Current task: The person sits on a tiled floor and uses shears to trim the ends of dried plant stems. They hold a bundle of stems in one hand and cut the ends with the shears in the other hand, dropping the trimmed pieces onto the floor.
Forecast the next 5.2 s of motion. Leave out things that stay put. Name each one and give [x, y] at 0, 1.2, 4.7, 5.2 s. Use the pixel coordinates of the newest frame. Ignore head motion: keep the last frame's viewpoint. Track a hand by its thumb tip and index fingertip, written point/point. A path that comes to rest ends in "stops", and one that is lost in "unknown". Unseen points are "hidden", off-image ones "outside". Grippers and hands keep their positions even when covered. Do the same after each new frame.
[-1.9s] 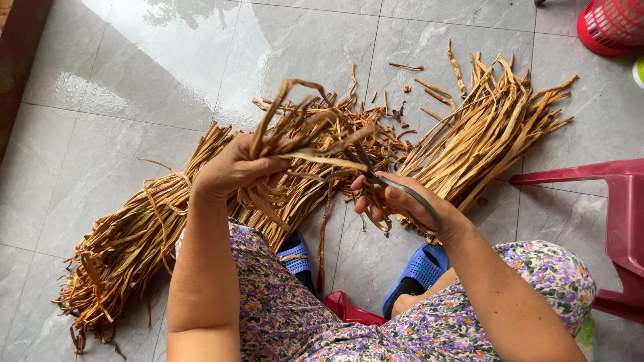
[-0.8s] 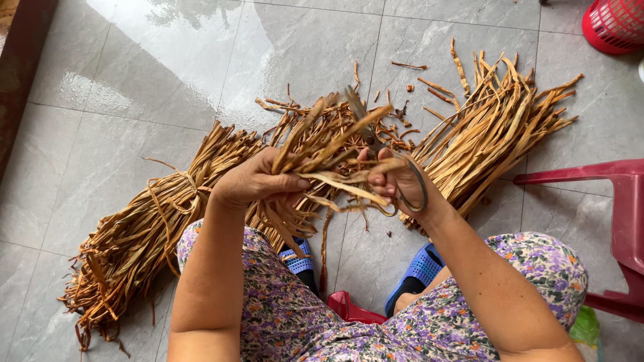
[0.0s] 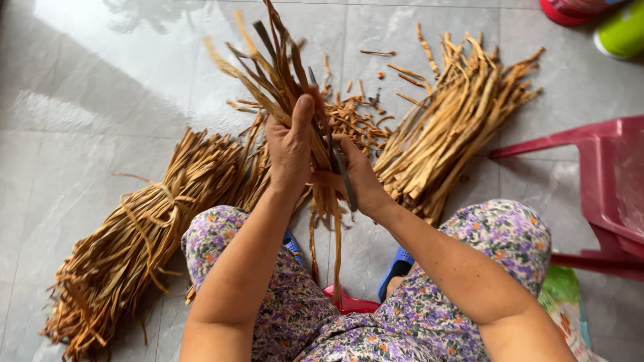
metal shears: [333, 151] outside hidden hidden
bunch of dried stems: [302, 121] [435, 126] hidden hidden
left hand: [310, 101]/[312, 99] [424, 155]/[422, 132] [218, 252]/[174, 232] [205, 248]/[194, 240]
right hand: [312, 174]/[321, 146] outside unknown

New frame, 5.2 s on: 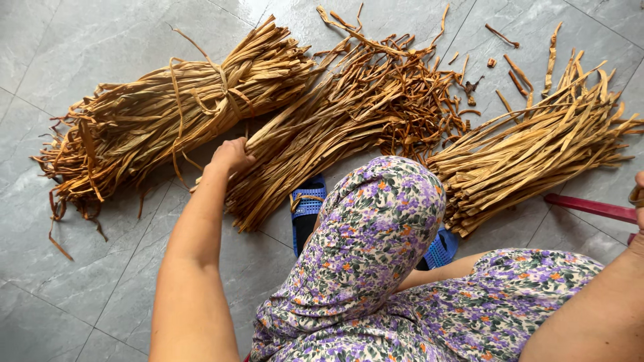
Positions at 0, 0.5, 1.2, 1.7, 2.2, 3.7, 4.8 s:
metal shears: hidden hidden outside outside outside outside [546, 172]
bunch of dried stems: [282, 123] [290, 130] [288, 144] [293, 129] [287, 123] [298, 55] [493, 163]
left hand: [258, 161]/[248, 148] [277, 171]/[251, 150] [265, 160]/[257, 151] [261, 159]/[261, 149] [250, 151]/[247, 136] [325, 56]/[322, 47] [516, 119]/[537, 145]

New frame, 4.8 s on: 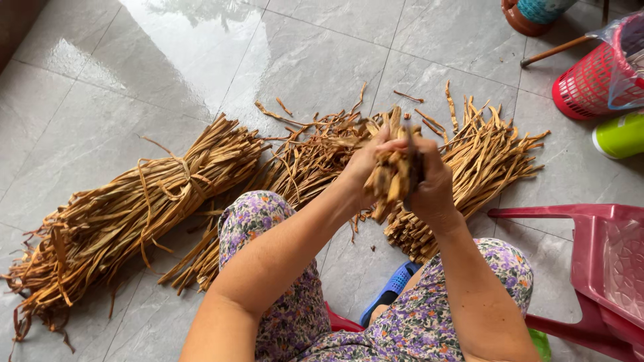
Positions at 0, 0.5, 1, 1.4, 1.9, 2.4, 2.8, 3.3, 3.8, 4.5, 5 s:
metal shears: [411, 156] [484, 109] [500, 124] [481, 134] [506, 134] [453, 161] [468, 164] [488, 140] [489, 141] [496, 151] [461, 139]
bunch of dried stems: [390, 166] [433, 136] [363, 149] [359, 153] [359, 164] [355, 166] [356, 172] [365, 175] [362, 165] [359, 161] [366, 173]
left hand: [384, 125]/[409, 141] [400, 199]/[405, 126] [376, 172]/[375, 159] [367, 176]/[371, 149] [367, 186]/[369, 174] [368, 188]/[373, 173] [369, 196]/[376, 183] [379, 191]/[384, 185] [376, 174]/[376, 181] [376, 157]/[386, 164] [386, 164]/[403, 176]
right hand: [392, 162]/[408, 138] [435, 146]/[432, 128] [470, 144]/[475, 113] [447, 163]/[457, 123] [469, 163]/[477, 125] [441, 184]/[448, 142] [447, 174]/[455, 137] [444, 152]/[473, 133] [447, 149]/[471, 133] [461, 163]/[477, 140] [426, 153]/[444, 132]

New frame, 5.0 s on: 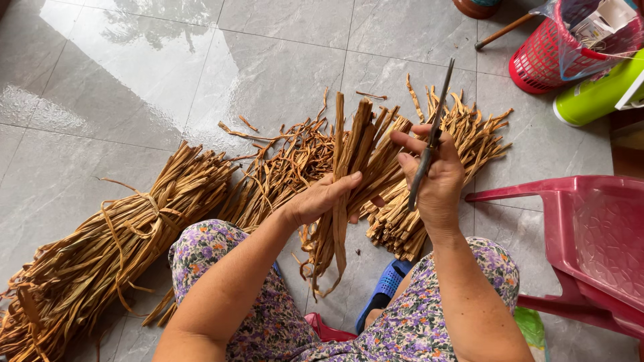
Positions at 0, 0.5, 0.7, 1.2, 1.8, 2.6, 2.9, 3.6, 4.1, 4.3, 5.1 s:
metal shears: [433, 139] [412, 148] [426, 140] [442, 136] [447, 139] [510, 128] [479, 142] [450, 147] [407, 138] [396, 142] [560, 173]
bunch of dried stems: [342, 186] [349, 193] [350, 194] [354, 196] [356, 194] [340, 182] [344, 196] [340, 199] [359, 187] [363, 188] [454, 149]
left hand: [360, 174]/[382, 181] [369, 192]/[379, 206] [367, 194]/[376, 207] [365, 194]/[381, 187] [363, 192]/[380, 165] [355, 184]/[362, 194] [360, 201]/[365, 209] [357, 202]/[355, 211] [374, 205]/[369, 195] [375, 209]/[368, 198] [339, 178]/[327, 145]
right hand: [399, 157]/[414, 134] [381, 163]/[409, 129] [388, 162]/[412, 135] [404, 156]/[425, 139] [410, 153]/[434, 134] [467, 143]/[489, 116] [451, 166]/[465, 123] [434, 173]/[446, 133] [388, 174]/[391, 131] [358, 180]/[377, 136] [561, 136]/[569, 127]

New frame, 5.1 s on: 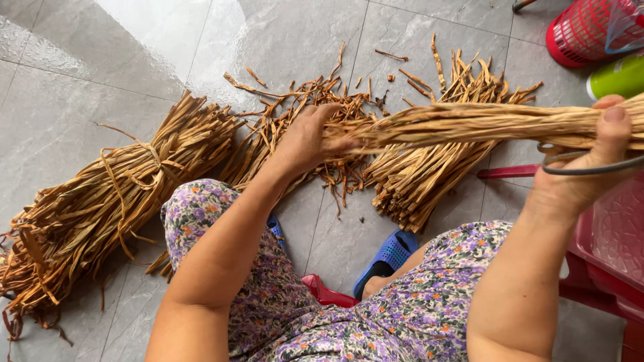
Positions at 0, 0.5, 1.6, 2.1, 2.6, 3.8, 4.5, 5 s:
metal shears: [599, 156] [506, 174] [487, 144] [430, 159] [416, 159] [454, 148] [457, 136] [443, 132]
bunch of dried stems: [483, 124] [384, 153] [305, 94] [342, 120] [346, 128] [351, 137] [353, 161] [341, 156]
left hand: [352, 149]/[342, 113] [339, 82]/[361, 90] [321, 92]/[318, 114] [341, 117]/[339, 152] [349, 122]/[348, 160] [356, 142]/[348, 162] [361, 174]/[364, 165] [342, 162]/[335, 175]
right hand: [610, 114]/[618, 104] [411, 182]/[456, 149] [461, 171]/[477, 133] [420, 195]/[429, 147] [408, 193]/[414, 154] [438, 175]/[439, 142] [448, 158]/[441, 134] [433, 156]/[426, 136]

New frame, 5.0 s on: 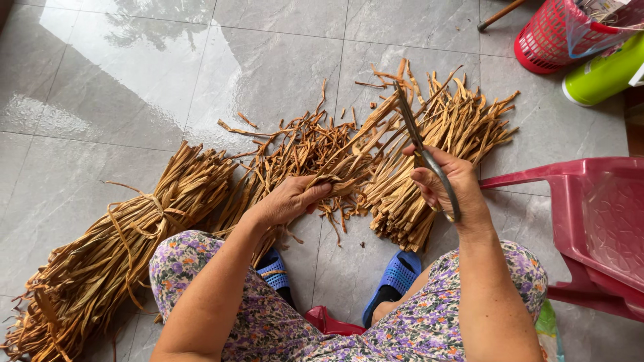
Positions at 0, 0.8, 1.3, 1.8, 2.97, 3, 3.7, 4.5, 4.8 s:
metal shears: [419, 148] [447, 116] [406, 137] [408, 147] [359, 183] [360, 182] [349, 160] [355, 162] [356, 162]
bunch of dried stems: [327, 179] [296, 177] [287, 180] [251, 177] [253, 178] [253, 177] [270, 179] [265, 189] [256, 182]
left hand: [328, 186]/[324, 198] [296, 186]/[297, 199] [283, 184]/[290, 200] [263, 188]/[281, 173] [266, 192]/[287, 184] [265, 192]/[287, 183] [278, 197]/[300, 190] [273, 205]/[297, 199] [265, 199]/[290, 193]
right hand: [411, 172]/[404, 152] [434, 140]/[419, 127] [409, 159]/[393, 138] [411, 171]/[391, 154] [358, 208]/[349, 192] [359, 206]/[349, 191] [356, 173]/[340, 173] [366, 171]/[346, 174] [367, 173]/[350, 176]

